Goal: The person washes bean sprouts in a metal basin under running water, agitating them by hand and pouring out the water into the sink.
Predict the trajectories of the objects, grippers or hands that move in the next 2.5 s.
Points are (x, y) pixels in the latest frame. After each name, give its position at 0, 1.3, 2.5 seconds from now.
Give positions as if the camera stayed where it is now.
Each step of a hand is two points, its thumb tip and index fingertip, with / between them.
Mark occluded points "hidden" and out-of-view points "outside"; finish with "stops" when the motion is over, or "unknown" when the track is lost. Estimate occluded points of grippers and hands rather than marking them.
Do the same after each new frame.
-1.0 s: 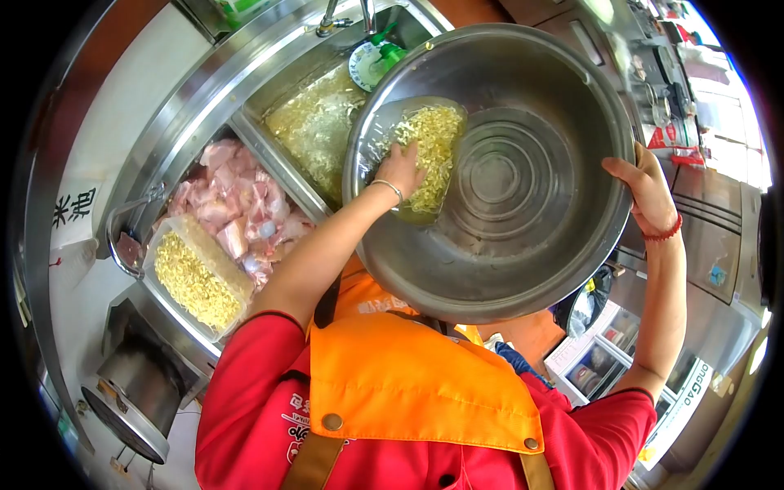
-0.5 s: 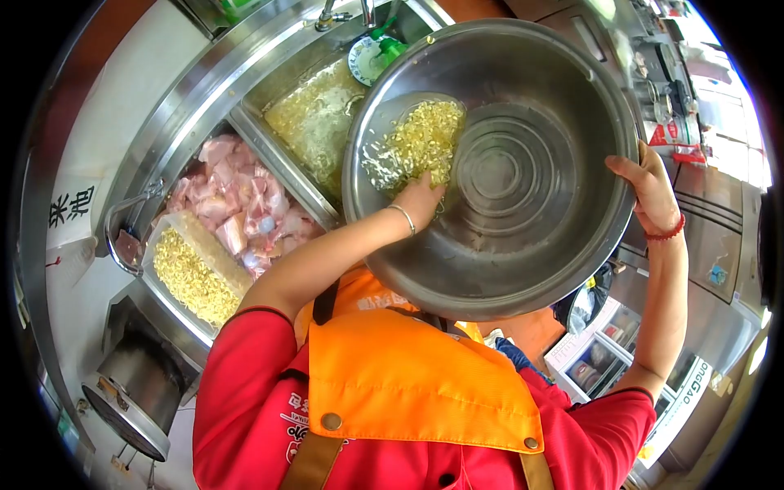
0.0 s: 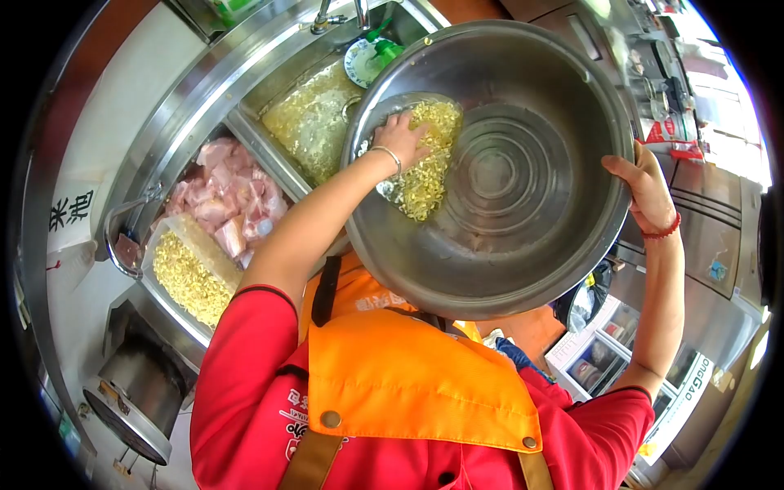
left hand: (426, 150)/(431, 125) (422, 170)/(415, 155) (350, 127)/(356, 121)

